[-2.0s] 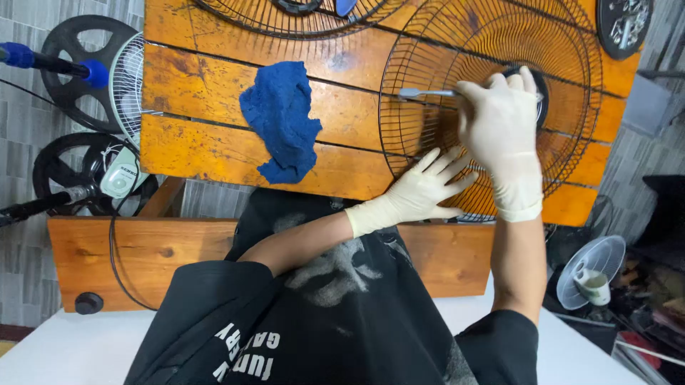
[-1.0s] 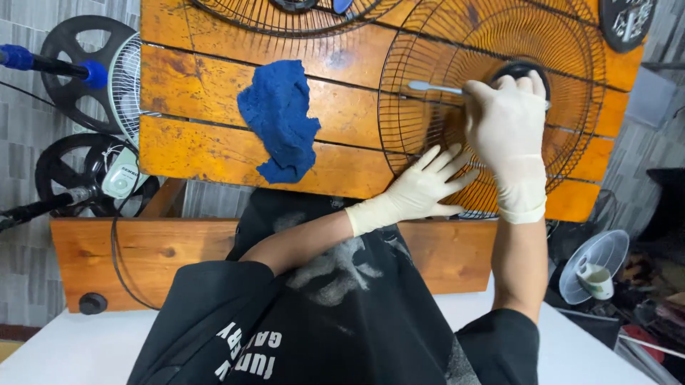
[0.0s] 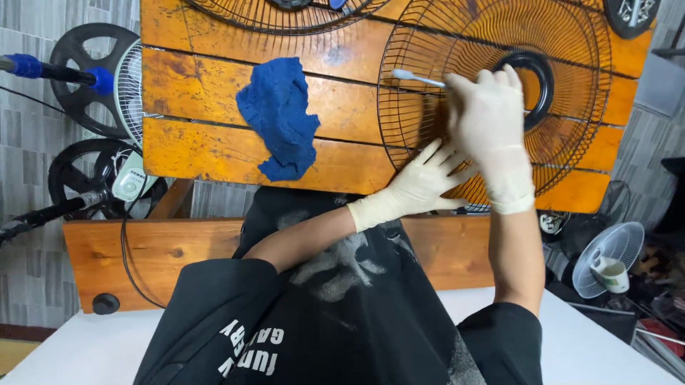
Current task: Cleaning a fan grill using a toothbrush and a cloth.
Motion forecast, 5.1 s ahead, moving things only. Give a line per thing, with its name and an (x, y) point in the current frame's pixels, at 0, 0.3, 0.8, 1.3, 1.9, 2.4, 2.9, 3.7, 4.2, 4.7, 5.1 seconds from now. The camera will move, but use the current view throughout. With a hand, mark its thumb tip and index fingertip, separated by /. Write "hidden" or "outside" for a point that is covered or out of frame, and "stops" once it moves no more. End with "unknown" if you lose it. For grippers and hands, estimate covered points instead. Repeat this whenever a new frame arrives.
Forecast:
light blue toothbrush: (454, 88) (507, 84) (488, 88) (396, 134) (340, 177) (471, 139) (467, 106) (464, 86) (479, 94) (467, 88) (441, 93)
blue cloth: (279, 118) (279, 118) (275, 97) (272, 134) (310, 146) (262, 95) stops
left hand: (468, 204)/(479, 165) (456, 202)/(467, 167) (303, 140)/(297, 113) (232, 136)/(231, 130) (322, 107)/(323, 135) (459, 213)/(475, 193) (465, 209)/(496, 176) (465, 206)/(497, 173) (465, 206)/(498, 172) (465, 204)/(497, 170) (467, 209)/(484, 179)
right hand: (458, 97)/(453, 90) (520, 99)/(514, 95) (497, 95)/(490, 101) (406, 146)/(392, 151) (344, 180)/(333, 184) (468, 144)/(468, 131) (454, 112)/(465, 110) (452, 90)/(467, 92) (467, 99)/(469, 87) (455, 91)/(460, 84) (427, 96)/(432, 89)

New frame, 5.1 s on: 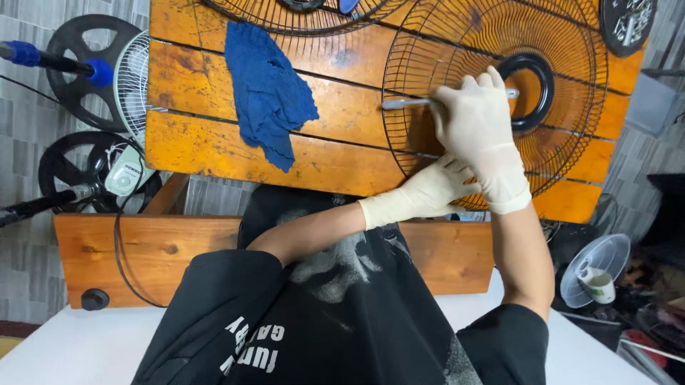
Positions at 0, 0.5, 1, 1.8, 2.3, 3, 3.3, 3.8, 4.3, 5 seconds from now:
light blue toothbrush: (444, 99) (451, 103) (468, 92) (458, 86) (454, 89) (460, 100) (471, 84) (452, 85) stops
left hand: (464, 214)/(481, 185) (464, 211)/(488, 183) (463, 213)/(495, 179) (463, 210)/(490, 179) (465, 212)/(486, 184) (463, 213)/(483, 184) (463, 211)/(495, 178) stops
right hand: (430, 102)/(435, 95) (442, 109)/(443, 104) (456, 95)/(464, 92) (444, 88)/(451, 83) (443, 103)/(445, 90) (454, 109)/(457, 103) (461, 85)/(460, 81) (444, 88)/(454, 89) (443, 88)/(444, 84) (441, 91)/(447, 91)

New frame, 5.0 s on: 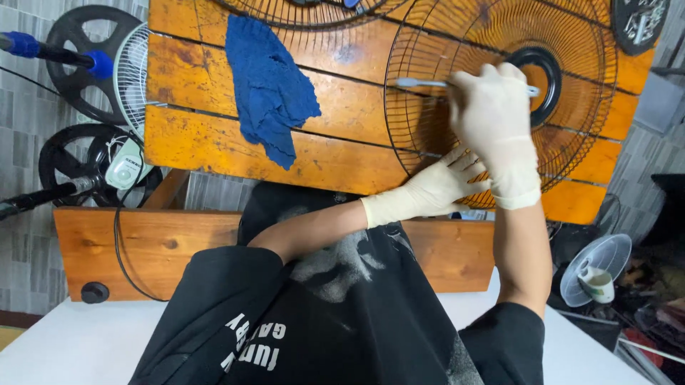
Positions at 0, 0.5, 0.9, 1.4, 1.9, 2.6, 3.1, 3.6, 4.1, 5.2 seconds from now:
light blue toothbrush: (460, 86) (453, 74) (473, 75) (473, 78) (507, 77) (521, 96) (309, 154) (328, 162) (484, 139) (453, 116)
blue cloth: (269, 91) (269, 91) (269, 91) (269, 91) (269, 91) (269, 91) (287, 111) (311, 144) (313, 106) (276, 82)
black wire fan grill with center ring: (505, 89) (504, 87) (506, 85) (505, 85) (507, 87) (495, 92) (495, 92) (495, 92) (495, 92) (487, 87)
left hand: (472, 211)/(496, 179) (473, 210)/(492, 175) (471, 209)/(494, 175) (472, 211)/(496, 178) (435, 177)/(445, 133) (333, 133)/(315, 104) (293, 131)/(286, 152) (298, 102)/(310, 126) (380, 162)/(373, 124) (465, 204)/(483, 167)
right hand: (448, 87)/(454, 87) (444, 77)/(449, 74) (462, 77)/(468, 77) (465, 80)/(473, 84) (511, 83)/(509, 90) (522, 109)/(508, 114) (310, 152)/(295, 156) (336, 168)/(321, 172) (486, 143)/(484, 134) (441, 118)/(438, 112)

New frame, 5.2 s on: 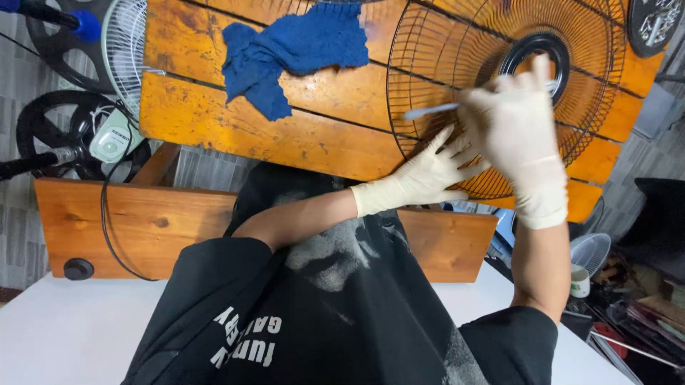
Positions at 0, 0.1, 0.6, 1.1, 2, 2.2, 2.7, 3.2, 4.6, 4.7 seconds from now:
light blue toothbrush: (473, 103) (479, 95) (473, 103) (474, 99) (470, 102) (469, 106) (463, 92) (457, 93) (468, 79) (461, 83)
black wire fan grill with center ring: (511, 75) (512, 73) (510, 72) (510, 71) (509, 71) (510, 74) (511, 75) (512, 73) (525, 75) (527, 75)
right hand: (461, 104)/(457, 97) (463, 98)/(464, 88) (461, 106)/(454, 94) (466, 99)/(456, 91) (459, 105)/(456, 90) (452, 111)/(453, 95) (448, 91)/(444, 84) (446, 92)/(442, 85) (449, 76)/(449, 70) (444, 82)/(442, 72)

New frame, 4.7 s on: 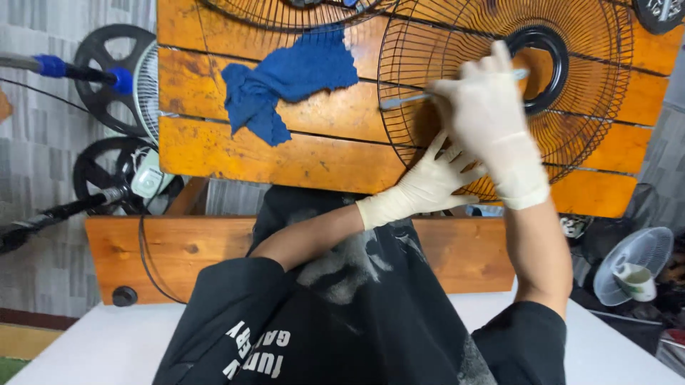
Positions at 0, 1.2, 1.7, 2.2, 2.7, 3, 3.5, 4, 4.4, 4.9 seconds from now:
light blue toothbrush: (447, 92) (453, 80) (455, 96) (443, 93) (444, 84) (446, 76) (441, 76) (445, 78) (468, 76) (463, 67)
right hand: (430, 93)/(427, 84) (440, 75)/(440, 79) (439, 98)/(440, 86) (427, 89)/(423, 84) (430, 83)/(422, 79) (433, 76)/(428, 70) (425, 73)/(425, 71) (433, 77)/(428, 68) (457, 76)/(453, 73) (452, 66)/(446, 61)

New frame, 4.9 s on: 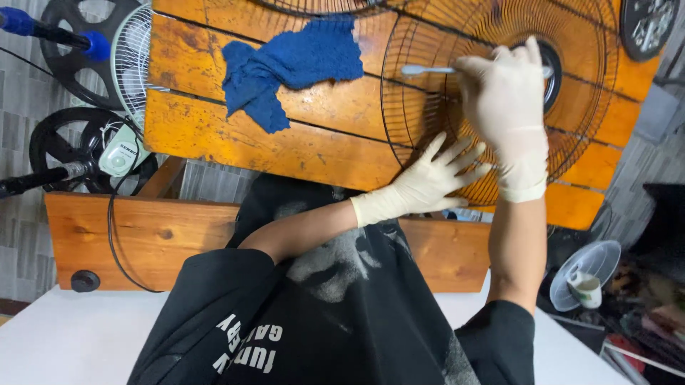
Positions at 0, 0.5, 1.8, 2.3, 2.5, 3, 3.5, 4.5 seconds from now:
light blue toothbrush: (471, 71) (469, 75) (502, 100) (446, 121) (449, 118) stops
left hand: (466, 205)/(489, 166) (466, 203)/(488, 164) (453, 214)/(472, 181) (477, 205)/(474, 178) (467, 204)/(485, 169) stops
right hand: (460, 68)/(455, 63) (461, 73)/(457, 68) (511, 102)/(500, 100) (434, 122)/(431, 122) (439, 121)/(433, 113) (440, 125)/(435, 115) (448, 118)/(437, 106) (447, 122)/(442, 120)

